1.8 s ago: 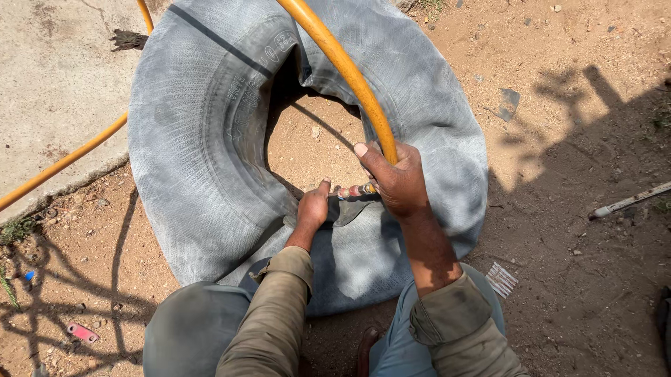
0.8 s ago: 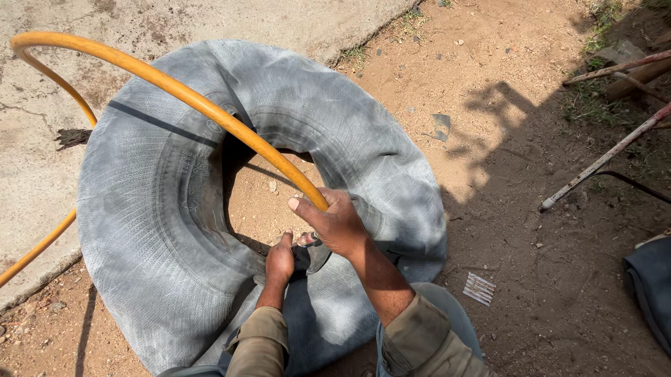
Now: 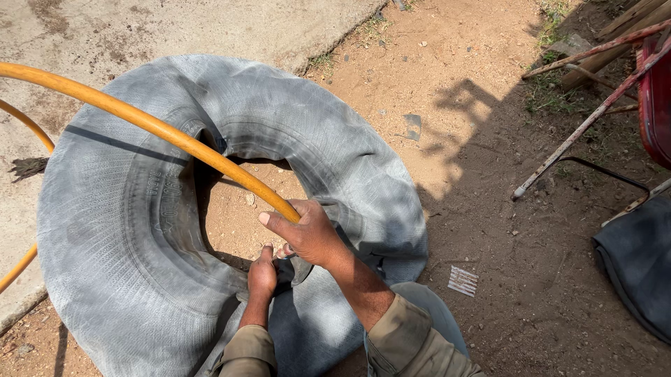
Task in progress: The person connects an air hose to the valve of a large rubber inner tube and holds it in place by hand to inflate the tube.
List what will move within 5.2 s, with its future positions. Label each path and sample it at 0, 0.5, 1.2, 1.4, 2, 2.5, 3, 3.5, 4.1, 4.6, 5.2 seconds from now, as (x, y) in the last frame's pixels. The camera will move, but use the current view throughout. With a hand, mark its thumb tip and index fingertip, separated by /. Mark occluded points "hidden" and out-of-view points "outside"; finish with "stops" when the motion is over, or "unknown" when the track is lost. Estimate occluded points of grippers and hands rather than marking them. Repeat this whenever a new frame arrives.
orange air hose: (163, 130) (164, 131) (168, 130) (170, 130) (188, 129) (194, 130) (194, 131) (189, 129) (184, 126) stops
large grey rubber inner tube: (130, 230) (130, 236) (132, 234) (132, 235) (137, 235) (138, 236) (139, 234) (141, 242) (142, 247) stops
right hand: (263, 216)/(274, 230) (265, 218)/(277, 233) (265, 217)/(273, 227) (265, 217)/(274, 227) (272, 215)/(281, 225) (272, 215)/(279, 224) (272, 215)/(286, 227) stops

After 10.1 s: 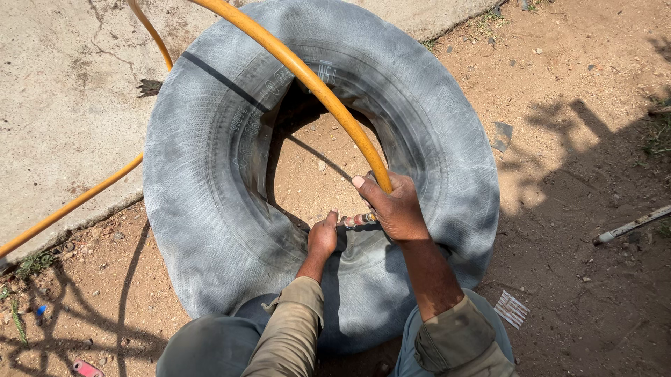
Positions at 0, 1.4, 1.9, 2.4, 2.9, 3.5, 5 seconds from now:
orange air hose: (310, 79) (312, 83) (311, 81) (313, 81) (287, 76) (290, 76) (307, 85)
large grey rubber inner tube: (208, 174) (207, 172) (206, 170) (205, 169) (201, 157) (200, 157) (199, 170)
right hand: (357, 180)/(368, 198) (355, 180)/(369, 201) (356, 180)/(370, 201) (357, 178)/(370, 199) (352, 181)/(353, 193) (352, 183)/(355, 196) (350, 182)/(360, 201)

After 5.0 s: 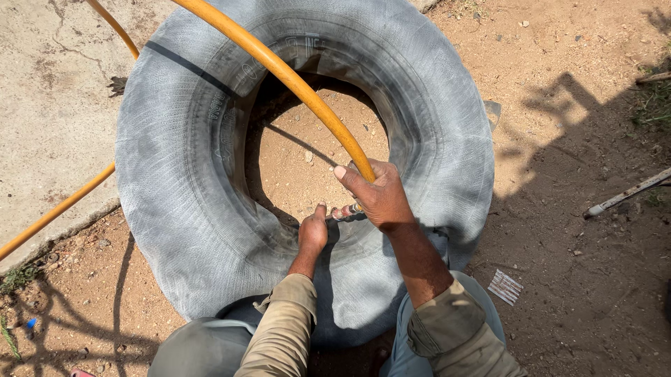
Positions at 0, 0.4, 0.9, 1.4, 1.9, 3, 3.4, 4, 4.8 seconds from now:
orange air hose: (285, 73) (281, 73) (279, 71) (279, 69) (286, 69) (289, 68) (291, 68) (307, 73) (331, 66)
large grey rubber inner tube: (183, 170) (183, 170) (181, 169) (180, 168) (176, 168) (172, 165) (170, 164) (167, 164) (164, 163)
right hand: (338, 171)/(349, 190) (337, 172)/(348, 190) (336, 171)/(348, 189) (337, 171)/(350, 188) (340, 168)/(352, 187) (339, 167)/(353, 187) (341, 167)/(353, 184) (344, 164)/(357, 184) (353, 158)/(357, 175)

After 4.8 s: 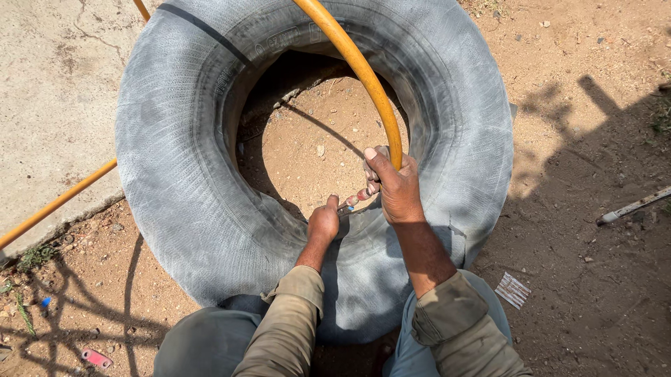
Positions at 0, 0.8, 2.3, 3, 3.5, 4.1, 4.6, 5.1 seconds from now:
orange air hose: (353, 57) (352, 61) (325, 50) (337, 49) (346, 56) (321, 57) (305, 60) (247, 81)
left hand: (334, 192)/(334, 211) (336, 193)/(335, 212) (336, 191)/(340, 214) (338, 187)/(341, 208) (342, 184)/(345, 208) (340, 182)/(343, 203) (338, 171)/(342, 193) (342, 155)/(346, 177)
right hand: (370, 151)/(374, 169) (368, 151)/(375, 171) (360, 154)/(368, 173) (371, 161)/(377, 182) (372, 161)/(374, 178) (367, 166)/(369, 185) (373, 171)/(371, 188) (367, 179)/(362, 181)

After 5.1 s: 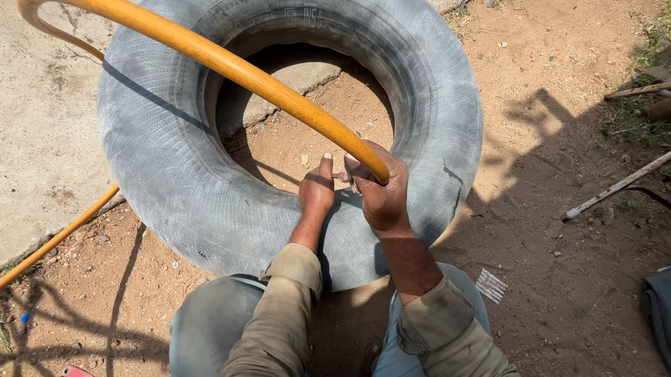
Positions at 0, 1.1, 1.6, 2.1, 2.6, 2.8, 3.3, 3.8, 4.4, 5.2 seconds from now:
orange air hose: (239, 71) (422, 79) (402, 60) (303, 33) (289, 42) (289, 38) (339, 62) (387, 84) (350, 60) (356, 46)
large grey rubber inner tube: (163, 141) (136, 139) (142, 137) (155, 136) (155, 132) (154, 134) (146, 135) (152, 138) (156, 135) (158, 129)
left hand: (326, 155)/(331, 178) (323, 166)/(328, 185) (324, 168)/(326, 188) (325, 166)/(329, 182) (326, 171)/(329, 185) (327, 172)/(330, 188) (327, 167)/(335, 177) (332, 163)/(336, 185) (328, 163)/(330, 179) (323, 166)/(327, 178)
right hand: (349, 160)/(345, 165) (401, 125)/(388, 154) (396, 128)/(383, 155) (380, 148)/(370, 158) (379, 156)/(370, 163) (381, 151)/(373, 165) (378, 147)/(367, 155) (375, 119)/(368, 140) (369, 125)/(362, 141) (375, 120)/(367, 139)

